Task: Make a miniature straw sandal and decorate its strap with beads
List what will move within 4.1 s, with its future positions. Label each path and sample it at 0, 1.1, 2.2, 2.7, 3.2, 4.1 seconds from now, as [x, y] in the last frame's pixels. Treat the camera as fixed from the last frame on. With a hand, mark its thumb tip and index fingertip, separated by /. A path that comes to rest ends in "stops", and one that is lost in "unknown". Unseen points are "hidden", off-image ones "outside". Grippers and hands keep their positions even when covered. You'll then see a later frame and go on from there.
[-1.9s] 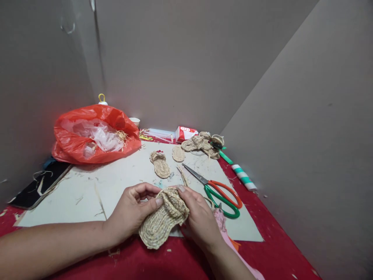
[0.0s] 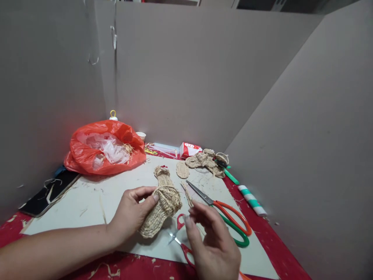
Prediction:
woven straw sandal with braided straps: [161, 211] [161, 217] [162, 220] [163, 213] [165, 210] [164, 214]
left hand: [163, 195]/[164, 191] [164, 210]/[172, 209] [159, 213]/[163, 206] [157, 213]/[160, 210] [159, 214]/[164, 215] [162, 215]/[167, 212]
right hand: [186, 216]/[192, 201] [170, 220]/[166, 215] [171, 221]/[164, 213] [171, 220]/[164, 214] [168, 220]/[164, 221] [172, 218]/[166, 216]

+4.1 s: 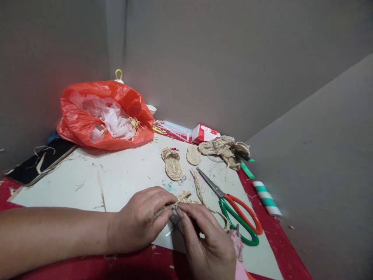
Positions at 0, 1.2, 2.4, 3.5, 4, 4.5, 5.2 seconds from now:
woven straw sandal with braided straps: [174, 207] [174, 206] [173, 208] [185, 213] [185, 221] [184, 230] [181, 236]
left hand: [170, 208]/[178, 206] [169, 206]/[175, 204] [168, 206]/[175, 207] [173, 208]/[179, 213] [170, 215]/[185, 215] [168, 235]/[175, 239] [174, 245]/[171, 243]
right hand: [184, 213]/[176, 210] [183, 214]/[181, 208] [185, 223]/[177, 218] [211, 204]/[205, 196] [194, 220]/[189, 220] [208, 230]/[204, 218] [182, 228]/[187, 239]

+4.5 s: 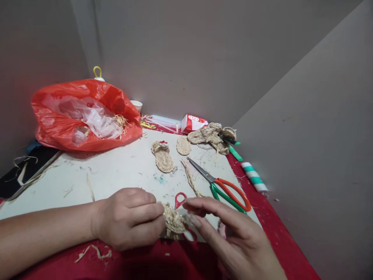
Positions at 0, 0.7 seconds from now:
left hand: [155, 228]/[163, 231] [163, 236]/[161, 234]
right hand: [192, 216]/[187, 206] [169, 219]/[175, 228]

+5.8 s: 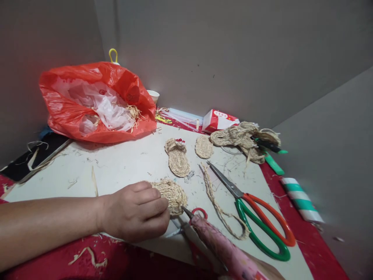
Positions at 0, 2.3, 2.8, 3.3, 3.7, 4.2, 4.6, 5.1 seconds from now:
woven straw sandal with braided straps: [168, 197] [164, 195] [163, 197] [163, 201] [165, 211] [173, 227] [176, 236] [172, 218]
left hand: [163, 220]/[166, 217] [150, 194]/[167, 193] [150, 195]/[166, 195] [151, 201]/[161, 192] [154, 207]/[161, 196] [159, 215]/[173, 213] [157, 223]/[184, 223] [161, 205]/[175, 199]

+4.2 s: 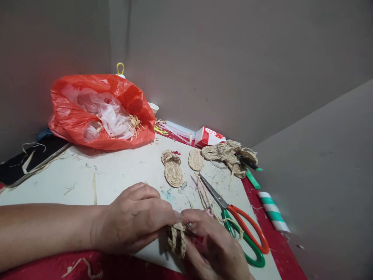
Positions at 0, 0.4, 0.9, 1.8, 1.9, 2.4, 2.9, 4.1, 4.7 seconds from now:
woven straw sandal with braided straps: [174, 235] [177, 243] [172, 226] [169, 227] [168, 225] [167, 217] [162, 215] [162, 212] [162, 216]
left hand: [161, 223]/[176, 221] [160, 231]/[187, 230] [162, 214]/[178, 208] [161, 212]/[175, 209] [162, 213]/[174, 204] [164, 201]/[170, 188] [149, 211]/[147, 218] [153, 218]/[160, 217] [152, 218]/[155, 225]
right hand: [187, 233]/[185, 237] [188, 233]/[192, 231] [178, 216]/[178, 215] [174, 218]/[174, 227] [174, 218]/[174, 226] [186, 215]/[187, 215] [164, 204]/[169, 196] [169, 202]/[172, 205] [171, 204]/[175, 207]

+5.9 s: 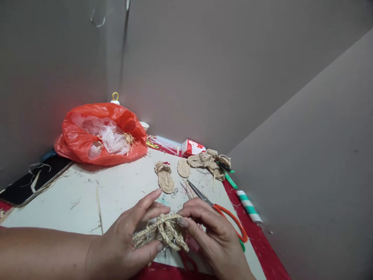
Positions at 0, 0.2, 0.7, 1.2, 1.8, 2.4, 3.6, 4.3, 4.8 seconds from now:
woven straw sandal with braided straps: [161, 231] [163, 229] [167, 225] [164, 231] [160, 215] [161, 215] [158, 208] [169, 212] [167, 219]
left hand: [153, 240]/[160, 193] [155, 240]/[169, 202] [164, 254]/[159, 253] [173, 235]/[167, 193] [170, 214]/[158, 181] [171, 211]/[160, 180] [168, 205]/[155, 173] [159, 211]/[161, 174] [161, 210]/[166, 182]
right hand: [182, 216]/[179, 222] [183, 215]/[180, 221] [188, 210]/[187, 216] [183, 208]/[180, 210] [176, 221]/[173, 215] [179, 227]/[177, 226] [161, 220]/[160, 227] [165, 218]/[171, 230] [175, 212]/[165, 212]

